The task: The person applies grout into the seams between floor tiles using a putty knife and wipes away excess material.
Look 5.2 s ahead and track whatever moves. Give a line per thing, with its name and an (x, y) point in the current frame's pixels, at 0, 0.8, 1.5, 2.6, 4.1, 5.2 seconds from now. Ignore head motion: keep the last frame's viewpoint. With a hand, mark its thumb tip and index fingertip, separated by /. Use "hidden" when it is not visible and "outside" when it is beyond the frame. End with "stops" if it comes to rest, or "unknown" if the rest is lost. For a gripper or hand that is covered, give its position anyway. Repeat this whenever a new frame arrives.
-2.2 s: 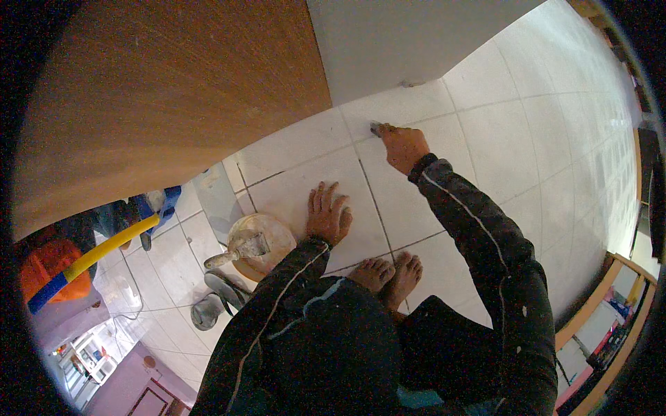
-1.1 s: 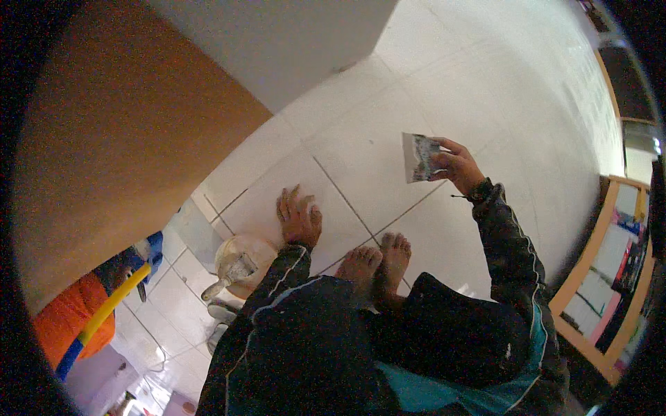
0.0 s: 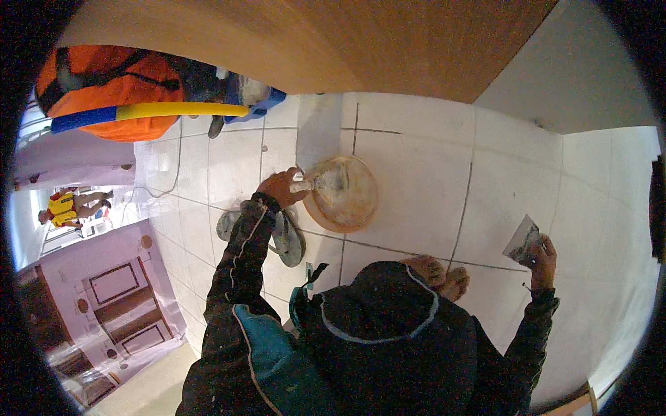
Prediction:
flat rectangular grout scraper: (523, 242) (522, 234) (532, 227) (543, 239) (512, 243) (499, 241)
putty knife with handle: (315, 183) (427, 203) (465, 235) (470, 244) (460, 240) (456, 246)
round tan grout bowl: (340, 193) (456, 210) stops
left hand: (304, 190)/(297, 166) (410, 222)/(407, 200) (444, 253)/(445, 244) (444, 258)/(450, 248) (429, 255)/(434, 247) (433, 263)/(437, 250)
right hand: (536, 244)/(535, 234) (524, 240)/(524, 227) (523, 242)/(533, 226) (539, 251)/(542, 234) (512, 263)/(506, 242) (497, 267)/(497, 245)

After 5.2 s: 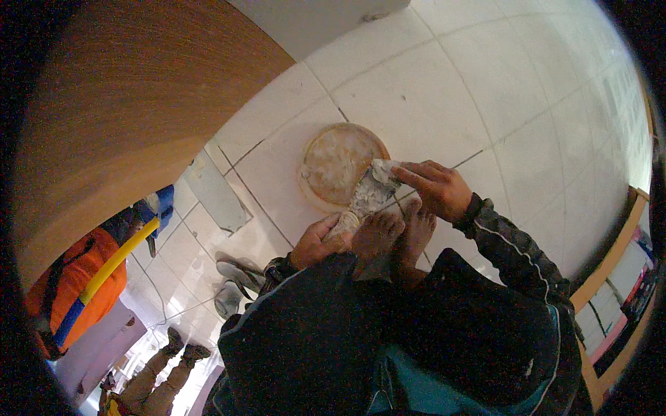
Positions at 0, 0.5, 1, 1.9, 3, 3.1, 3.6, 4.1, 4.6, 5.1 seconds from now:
flat rectangular grout scraper: (388, 172) (413, 164) (430, 147) (421, 149) stops
putty knife with handle: (361, 203) (356, 197) (345, 187) (368, 164) (359, 163) (357, 171) (358, 170) (359, 183) (358, 180) (362, 185)
round tan grout bowl: (343, 168) (343, 168) (343, 168) (362, 166) (358, 170) (358, 169) (351, 167) (343, 166) (339, 160) (342, 159)
left hand: (348, 234)/(352, 216) (340, 227)/(348, 214) (342, 206)/(351, 207) (326, 175)/(311, 157) (318, 147)/(312, 136) (313, 149)/(309, 142) (306, 151)/(307, 140) (294, 148)/(301, 138) (300, 146)/(297, 135) (304, 141)/(300, 129)
right hand: (420, 187)/(398, 171) (430, 170)/(421, 145) (434, 149)/(436, 127) (388, 189)/(367, 164) (369, 195)/(361, 165) (370, 202)/(360, 170) (367, 194)/(358, 170) (366, 203)/(358, 184) (371, 205)/(359, 179) (377, 204)/(365, 181)

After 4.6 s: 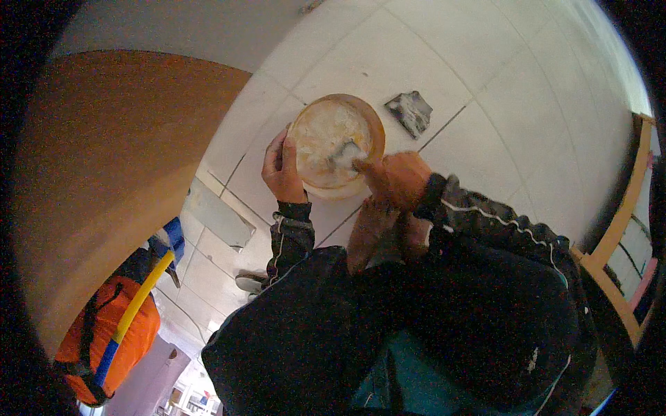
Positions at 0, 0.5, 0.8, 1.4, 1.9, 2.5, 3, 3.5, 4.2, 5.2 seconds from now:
flat rectangular grout scraper: (409, 113) (409, 113) (409, 113) (409, 113) (409, 113) (409, 113) (406, 126) (411, 104) (393, 144) (417, 135)
putty knife with handle: (356, 160) (361, 164) (366, 129) (361, 162) (375, 146) (351, 158) (333, 152) (354, 158) (347, 147) (344, 167)
round tan grout bowl: (335, 146) (336, 144) (338, 143) (338, 141) (322, 138) (322, 138) (322, 138) (322, 138) (322, 138) (315, 130)
left hand: (290, 140)/(287, 131) (291, 134)/(286, 125) (296, 133)/(290, 123) (298, 129)/(293, 119) (268, 130)/(265, 122) (350, 161)/(363, 164) (329, 158)/(338, 169) (349, 170)/(355, 174) (348, 165)/(350, 168) (342, 181)/(347, 174)
right hand: (375, 182)/(357, 159) (381, 179)/(364, 159) (389, 155)/(370, 128) (381, 189)/(364, 163) (392, 151)/(380, 149) (382, 151)/(383, 146) (410, 128)/(415, 108) (424, 109)/(417, 94) (424, 145)/(400, 137) (422, 140)/(417, 128)

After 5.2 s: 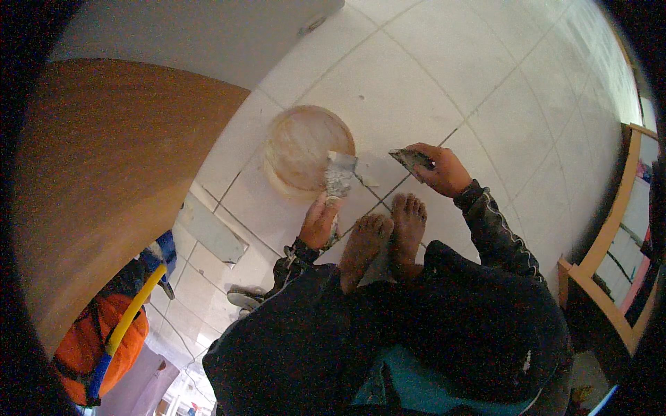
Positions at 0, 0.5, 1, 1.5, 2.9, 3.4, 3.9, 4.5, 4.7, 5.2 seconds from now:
flat rectangular grout scraper: (410, 161) (404, 160) (392, 173) (395, 171) (397, 160) (409, 166) (409, 175) (416, 154) (394, 163) (409, 152)
putty knife with handle: (336, 188) (328, 214) (349, 201) (358, 188) (366, 191) (353, 172) (374, 181) (361, 184) (362, 188) (364, 195)
round tan grout bowl: (309, 152) (296, 143) stops
left hand: (335, 202)/(339, 195) (325, 223)/(329, 223) (349, 209)/(349, 216) (356, 198)/(357, 204) (358, 203)/(365, 206) (353, 192)/(350, 172) (358, 202)/(372, 171) (356, 207)/(361, 187) (357, 207)/(368, 190) (356, 217)/(369, 203)
right hand: (414, 165)/(409, 152) (413, 165)/(402, 147) (400, 186)/(392, 167) (399, 175)/(390, 155) (411, 182)/(392, 177) (418, 166)/(412, 156) (421, 172)/(409, 162) (432, 170)/(425, 153) (420, 179)/(403, 171) (427, 180)/(409, 167)

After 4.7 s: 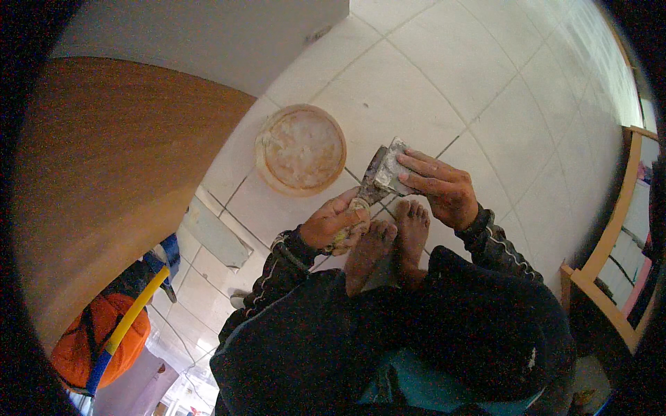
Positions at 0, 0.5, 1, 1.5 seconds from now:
flat rectangular grout scraper: (396, 168) (411, 157) (418, 154) (416, 177)
putty knife with handle: (366, 193) (368, 199) (357, 174) (377, 177)
left hand: (362, 211)/(372, 196) (361, 220)/(373, 207) (356, 201)/(360, 184) (369, 203)/(378, 172)
right hand: (422, 183)/(406, 176) (428, 185)/(411, 172) (434, 163)/(429, 142) (429, 182)/(421, 163)

